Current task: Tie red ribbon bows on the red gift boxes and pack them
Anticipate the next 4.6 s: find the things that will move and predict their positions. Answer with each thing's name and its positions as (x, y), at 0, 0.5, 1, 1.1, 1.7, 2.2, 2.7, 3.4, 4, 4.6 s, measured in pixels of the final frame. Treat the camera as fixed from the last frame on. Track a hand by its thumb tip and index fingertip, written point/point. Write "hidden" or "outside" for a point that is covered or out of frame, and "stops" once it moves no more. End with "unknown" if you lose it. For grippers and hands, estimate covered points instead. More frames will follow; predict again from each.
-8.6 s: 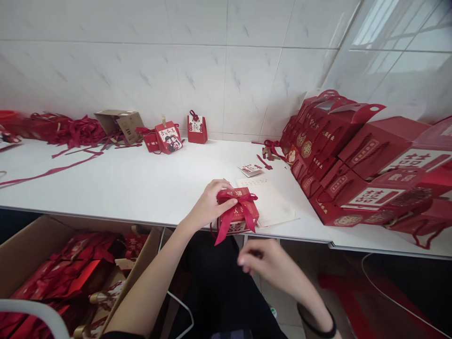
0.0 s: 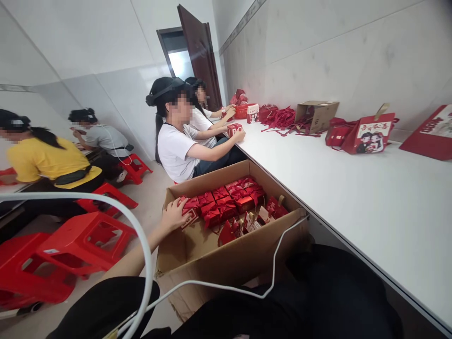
red gift box with cartoon couple and gold loop: (370, 135) (370, 135) (370, 135) (370, 135) (370, 135) (370, 135) (370, 135) (370, 135) (371, 125) (392, 140)

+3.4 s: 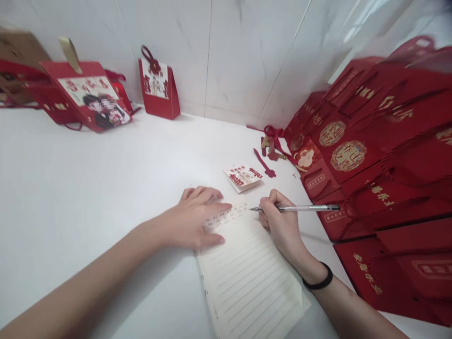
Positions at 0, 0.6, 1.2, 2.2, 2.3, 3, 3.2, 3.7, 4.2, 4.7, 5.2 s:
red gift box with cartoon couple and gold loop: (90, 97) (86, 100) (125, 121) (146, 337) (147, 332) (151, 329) (150, 327) (149, 330) (150, 330) stops
clear pen with black grip: (295, 208) (304, 198) (296, 196) hidden hidden hidden hidden hidden hidden hidden hidden
left hand: (220, 239)/(232, 210) (112, 134)/(94, 112) (74, 91)/(80, 97) unknown
right hand: (260, 198)/(274, 210) (282, 179)/(269, 187) (278, 175)/(272, 191) unknown

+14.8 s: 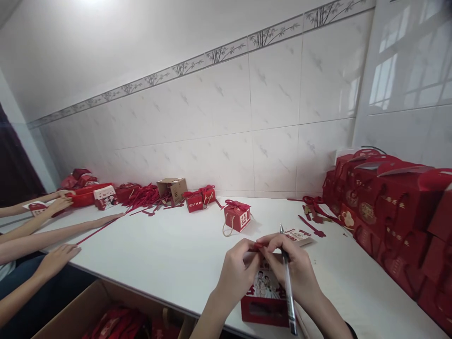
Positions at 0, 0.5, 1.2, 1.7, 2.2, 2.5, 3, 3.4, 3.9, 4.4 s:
red gift box with window and red loop: (267, 292) (269, 288) (268, 285) (267, 283) (269, 286) (270, 285) (270, 284) (272, 295) outside hidden
clear pen with black grip: (287, 281) (294, 272) (301, 282) (302, 294) (293, 287) (297, 285) (297, 284) (300, 280) outside (260, 338)
left hand: (259, 254)/(263, 254) (261, 257)/(266, 257) (258, 255)/(264, 258) (258, 255)/(259, 247) (260, 255)/(268, 243) (259, 254)/(269, 245) (262, 256)/(270, 246) (264, 260)/(263, 234) outside unknown
right hand: (266, 248)/(270, 255) (266, 239)/(274, 245) (269, 239)/(280, 246) (276, 255)/(281, 257) (274, 257)/(280, 263) (274, 255)/(285, 260) (273, 254)/(284, 260) (273, 259)/(286, 263) outside/(233, 333) outside/(246, 316)

